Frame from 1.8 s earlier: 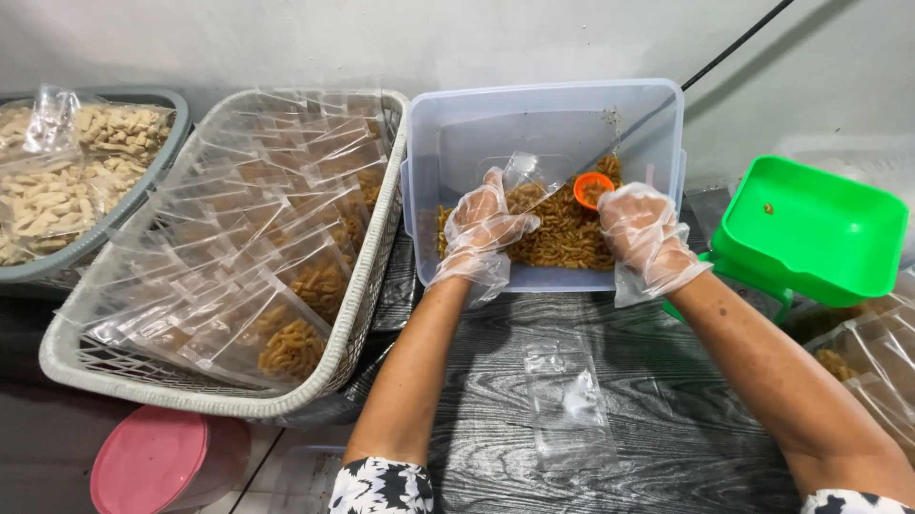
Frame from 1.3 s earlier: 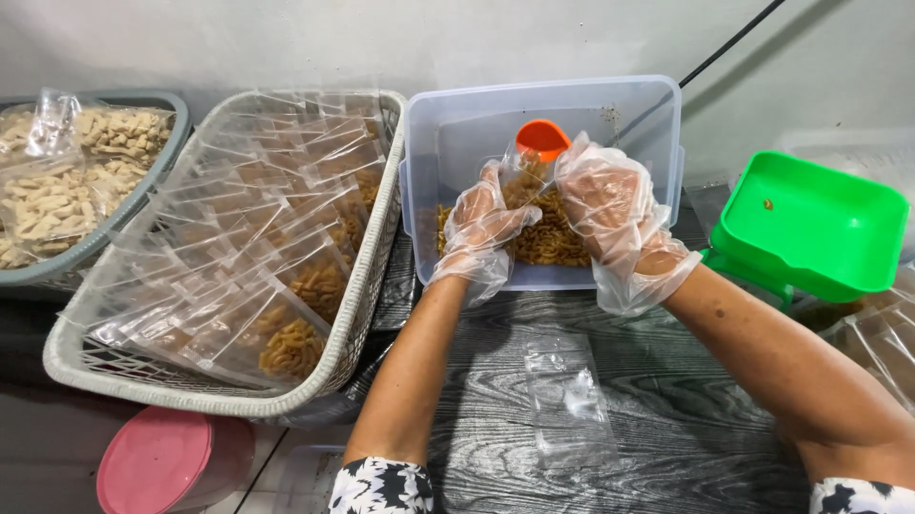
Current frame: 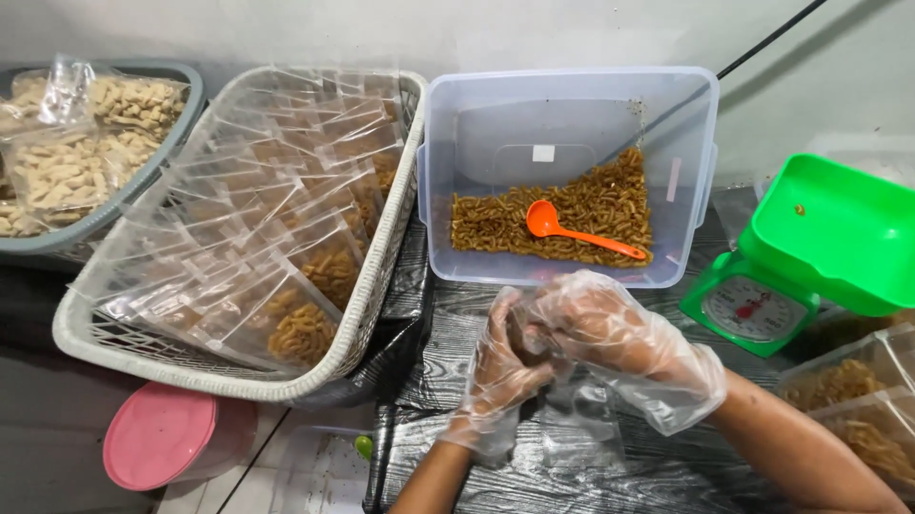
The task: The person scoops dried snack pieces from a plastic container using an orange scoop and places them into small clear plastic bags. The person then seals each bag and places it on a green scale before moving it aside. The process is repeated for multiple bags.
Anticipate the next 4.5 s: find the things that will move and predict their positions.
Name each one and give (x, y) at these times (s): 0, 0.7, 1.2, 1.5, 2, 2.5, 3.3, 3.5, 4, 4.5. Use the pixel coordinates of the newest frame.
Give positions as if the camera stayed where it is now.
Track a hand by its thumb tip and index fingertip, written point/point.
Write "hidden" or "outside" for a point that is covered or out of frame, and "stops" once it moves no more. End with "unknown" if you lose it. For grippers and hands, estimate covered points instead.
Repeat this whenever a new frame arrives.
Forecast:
clear zip bag full of snacks: (532, 331) (540, 340) (540, 323) (538, 323) (543, 335) (526, 348) (503, 337) (506, 330) (510, 330) (534, 318)
left hand: (576, 360)/(529, 290) (524, 372)/(512, 333) (503, 352)/(489, 345) (496, 351)/(498, 335) (493, 352)/(495, 355) (538, 385)/(485, 318) (531, 365)/(515, 321) (535, 364)/(518, 316) (550, 356)/(526, 311) (553, 298)/(535, 296)
right hand: (523, 311)/(536, 299) (586, 311)/(585, 312) (592, 298)/(586, 315) (601, 294)/(590, 313) (603, 294)/(600, 312) (547, 325)/(542, 290) (514, 332)/(513, 324) (542, 312)/(524, 281) (523, 351)/(526, 326) (536, 312)/(534, 305)

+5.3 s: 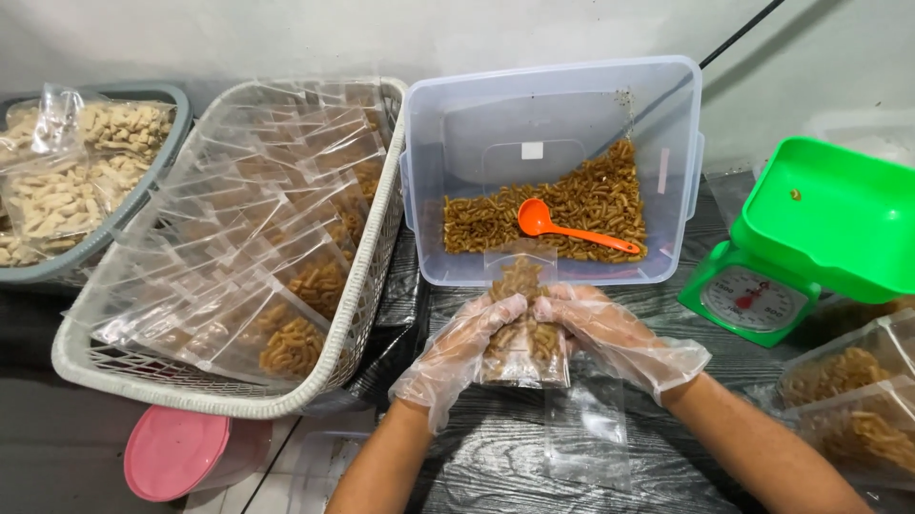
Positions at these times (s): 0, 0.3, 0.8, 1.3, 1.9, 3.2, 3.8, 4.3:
clear zip bag full of snacks: (523, 317) (525, 310) (525, 294) (585, 281) (872, 166) (895, 174) (584, 344) (580, 353)
left hand: (543, 292)/(528, 290) (538, 290)/(518, 284) (544, 321)/(538, 269) (596, 308)/(601, 254) (827, 137)/(846, 132) (876, 147)/(900, 125) (580, 321)/(577, 301) (567, 330)/(567, 326)
right hand: (524, 299)/(523, 305) (518, 294)/(520, 297) (525, 316)/(522, 288) (632, 282)/(619, 282) outside outside (626, 320)/(616, 311) (611, 332)/(608, 329)

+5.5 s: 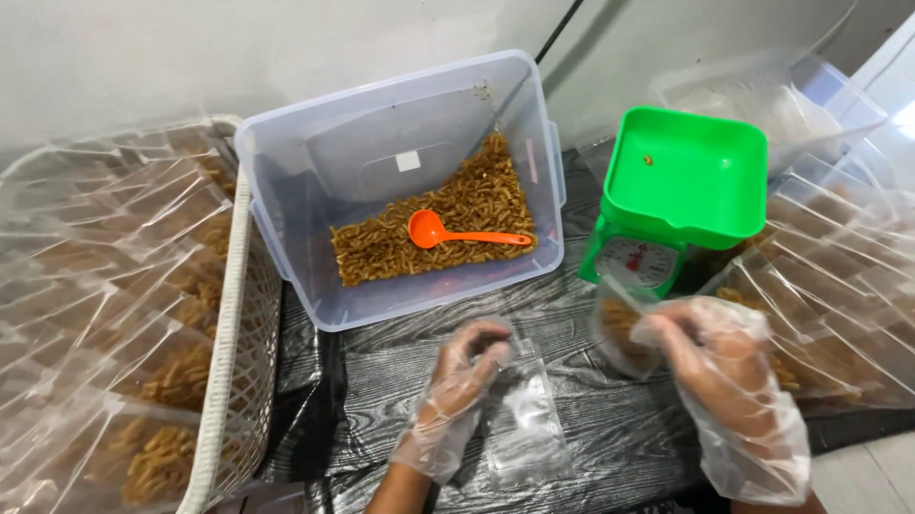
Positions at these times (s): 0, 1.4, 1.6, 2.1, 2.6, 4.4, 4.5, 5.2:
orange plastic scoop: (443, 234) (443, 234) (443, 234) (443, 234) (443, 234) (443, 234) (443, 234) (422, 239)
clear zip bag full of snacks: (629, 326) (709, 344) stops
small clear zip bag: (525, 414) (525, 414) (525, 414) (529, 411) (517, 399) (451, 381) (447, 378) (394, 357)
single brown snack piece: (648, 160) hidden hidden (511, 115) hidden hidden hidden hidden
left hand: (511, 348)/(510, 333) (526, 377)/(521, 332) (476, 380)/(468, 342) (555, 400)/(515, 335) (526, 438)/(492, 368) (483, 386)/(459, 341) (474, 370)/(451, 338) (423, 339)/(379, 301)
right hand: (651, 319)/(650, 324) (645, 168)/(653, 168) (653, 179)/(649, 177) (524, 113)/(519, 131) (567, 332)/(517, 367) (464, 360)/(454, 381) (455, 357)/(441, 373) (470, 246)/(473, 254)

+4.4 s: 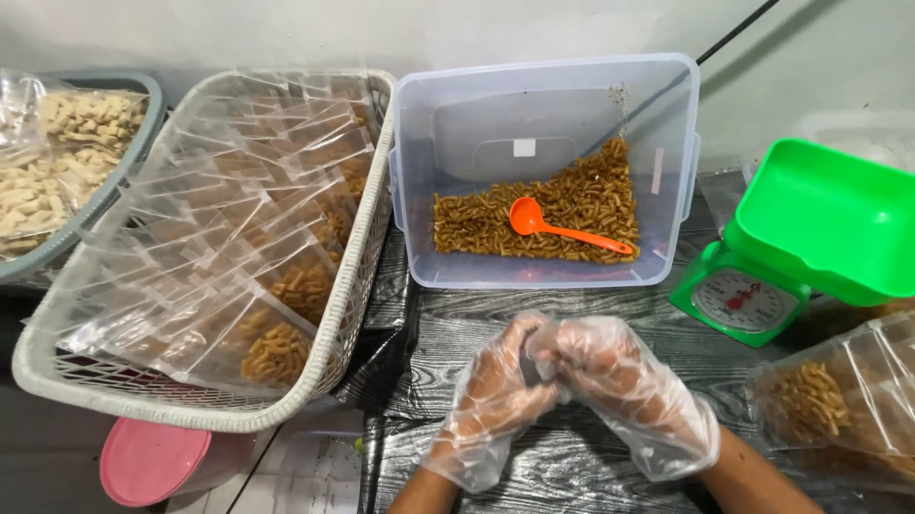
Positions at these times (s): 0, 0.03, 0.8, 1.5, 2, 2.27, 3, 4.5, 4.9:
orange plastic scoop: (543, 227) (543, 227) (523, 224) (591, 227) (543, 248) (521, 268) (559, 243) (515, 258) (480, 252)
small clear zip bag: (539, 357) (537, 353) (486, 321) (495, 327) (498, 325) (503, 320) (497, 341) (501, 329) (493, 340)
left hand: (569, 370)/(550, 323) (563, 354)/(543, 318) (516, 313)/(478, 268) (528, 318)/(489, 273) (534, 318)/(494, 273) (535, 318)/(491, 275) (537, 353)/(482, 286) (533, 327)/(488, 278) (529, 354)/(472, 285)
right hand: (558, 340)/(539, 359) (551, 335)/(532, 346) (570, 241)/(569, 250) (622, 228)/(635, 245) (588, 268)/(606, 279) (566, 300)/(559, 279) (588, 247)/(607, 260) (577, 281)/(561, 255) (537, 231)/(533, 236)

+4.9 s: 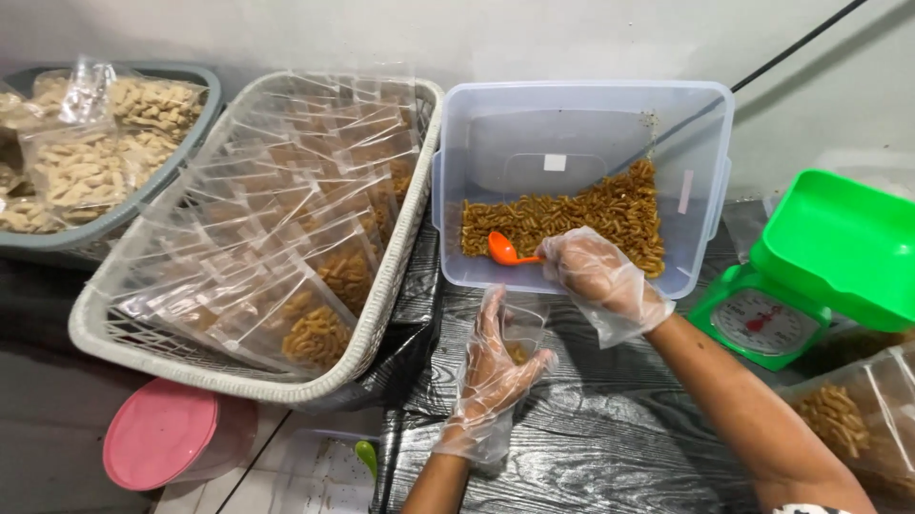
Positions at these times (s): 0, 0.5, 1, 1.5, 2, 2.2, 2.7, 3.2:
orange plastic scoop: (512, 256) (589, 237) (603, 233) (553, 269) (573, 248) (575, 256) (647, 238) (573, 261)
small clear zip bag: (520, 340) (525, 335) (529, 325) (530, 319) (525, 325) (524, 323) (530, 322) (532, 323)
left hand: (557, 355)/(503, 287) (555, 347)/(511, 282) (557, 332)/(520, 270) (558, 329)/(506, 268) (556, 331)/(517, 274) stops
right hand: (568, 240)/(564, 245) (644, 233)/(637, 258) (646, 252)/(659, 267) (611, 298)/(593, 275) (600, 242)/(634, 261) (616, 249)/(639, 265) (676, 246)/(695, 264) (627, 286)/(627, 264)

